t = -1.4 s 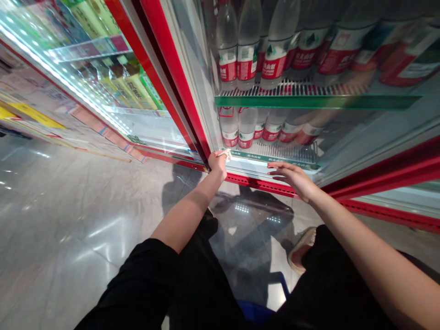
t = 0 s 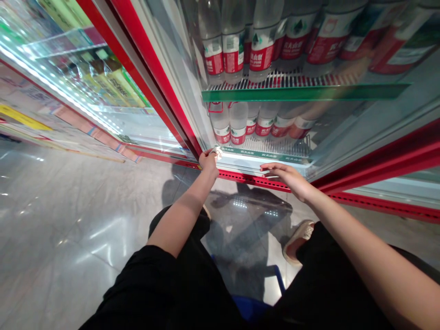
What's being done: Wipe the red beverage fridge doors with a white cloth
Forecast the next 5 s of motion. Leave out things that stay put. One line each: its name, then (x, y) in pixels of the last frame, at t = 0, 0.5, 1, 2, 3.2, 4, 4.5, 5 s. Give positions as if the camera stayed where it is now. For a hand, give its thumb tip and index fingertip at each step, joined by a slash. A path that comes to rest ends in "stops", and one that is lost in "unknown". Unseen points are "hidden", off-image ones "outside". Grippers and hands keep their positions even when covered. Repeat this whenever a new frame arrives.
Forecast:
white cloth: (217, 152) (233, 153) (238, 154) (250, 156) (247, 153) (254, 162) (267, 162) (278, 160)
left hand: (218, 152)/(212, 149) (235, 152)/(227, 150) unknown
right hand: (267, 171)/(261, 167) (275, 172)/(269, 170) (282, 179)/(273, 176) (250, 152)/(253, 154) (249, 149)/(254, 157) (261, 154)/(266, 163) (271, 154)/(279, 162) (282, 154)/(291, 161)

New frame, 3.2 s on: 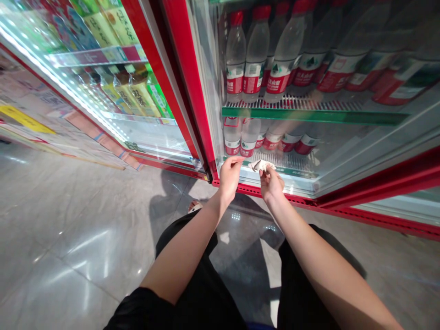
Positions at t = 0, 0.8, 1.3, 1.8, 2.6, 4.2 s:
white cloth: (261, 166) (268, 175) (280, 175) (291, 174) (308, 180) (346, 179)
left hand: (242, 163)/(244, 160) (260, 166)/(266, 163) (266, 168)/(275, 165) (271, 168)/(282, 166) (288, 173)/(304, 169) (310, 180)/(331, 180)
right hand: (264, 162)/(268, 170) (275, 168)/(280, 176) (284, 168)/(291, 176) (296, 169)/(303, 175) (316, 172)/(323, 180) (354, 175)/(360, 183)

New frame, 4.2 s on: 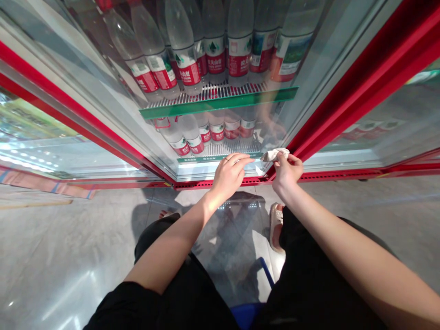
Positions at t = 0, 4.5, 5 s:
white cloth: (274, 155) (228, 168) (220, 170)
left hand: (239, 166)/(255, 162) (200, 176)/(213, 155) (187, 178)/(200, 158)
right hand: (279, 150)/(285, 155) (235, 153)/(235, 154) unknown

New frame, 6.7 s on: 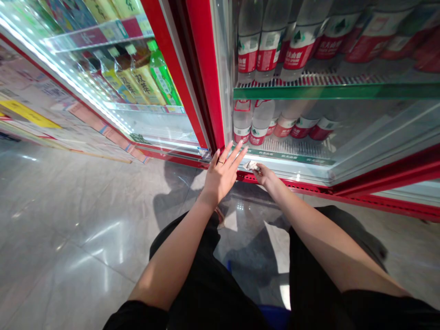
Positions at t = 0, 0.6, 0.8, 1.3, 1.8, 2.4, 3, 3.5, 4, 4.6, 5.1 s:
white cloth: (252, 165) (246, 165) (244, 160) (237, 159) (237, 166) (236, 165) (231, 160) (231, 160) (229, 164) (236, 169) (236, 171)
left hand: (232, 169)/(247, 148) (230, 171)/(241, 149) (232, 170)/(238, 148) (224, 168)/(232, 146) (218, 167)/(221, 142) (214, 166)/(214, 141) (225, 166)/(220, 158) (236, 160)/(230, 154) (230, 159)/(227, 161) (237, 163)/(231, 163) (235, 161)/(228, 161)
right hand: (260, 152)/(257, 154) (254, 153)/(251, 155) (252, 150)/(249, 152) (247, 150)/(244, 151) (244, 154)/(242, 155) (243, 157)/(241, 159) (238, 156)/(236, 158) (236, 157)/(235, 158) (277, 162)/(274, 162) (307, 183)/(300, 186) (311, 183)/(304, 187)

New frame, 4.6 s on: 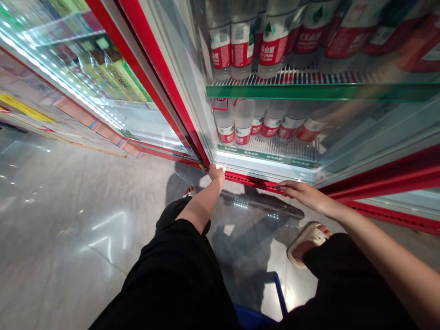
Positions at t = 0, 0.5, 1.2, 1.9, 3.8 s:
white cloth: (221, 169) (219, 171) (219, 169) (218, 166) (242, 167)
right hand: (278, 188)/(275, 190) (283, 188)/(279, 191) (284, 191)/(278, 192) (274, 186)/(263, 179) (287, 191)/(282, 190)

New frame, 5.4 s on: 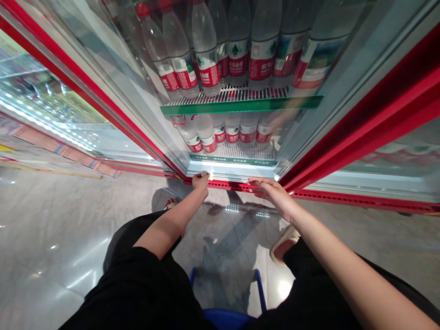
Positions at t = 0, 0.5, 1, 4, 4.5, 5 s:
white cloth: (208, 175) (217, 179) (222, 181) hidden hidden hidden
left hand: (202, 168)/(199, 169) (210, 171)/(209, 173) (214, 172)/(211, 173) unknown
right hand: (255, 182)/(247, 181) (266, 180)/(260, 177) (268, 180)/(263, 175) (315, 181)/(313, 178) (314, 182)/(311, 178) (312, 182)/(308, 178)

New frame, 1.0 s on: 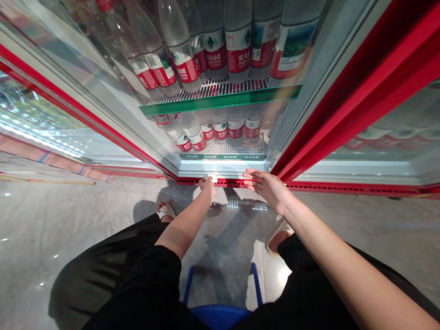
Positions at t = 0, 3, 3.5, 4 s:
right hand: (253, 175)/(248, 171) (299, 173)/(297, 170) (298, 173)/(295, 170) (296, 173)/(293, 170)

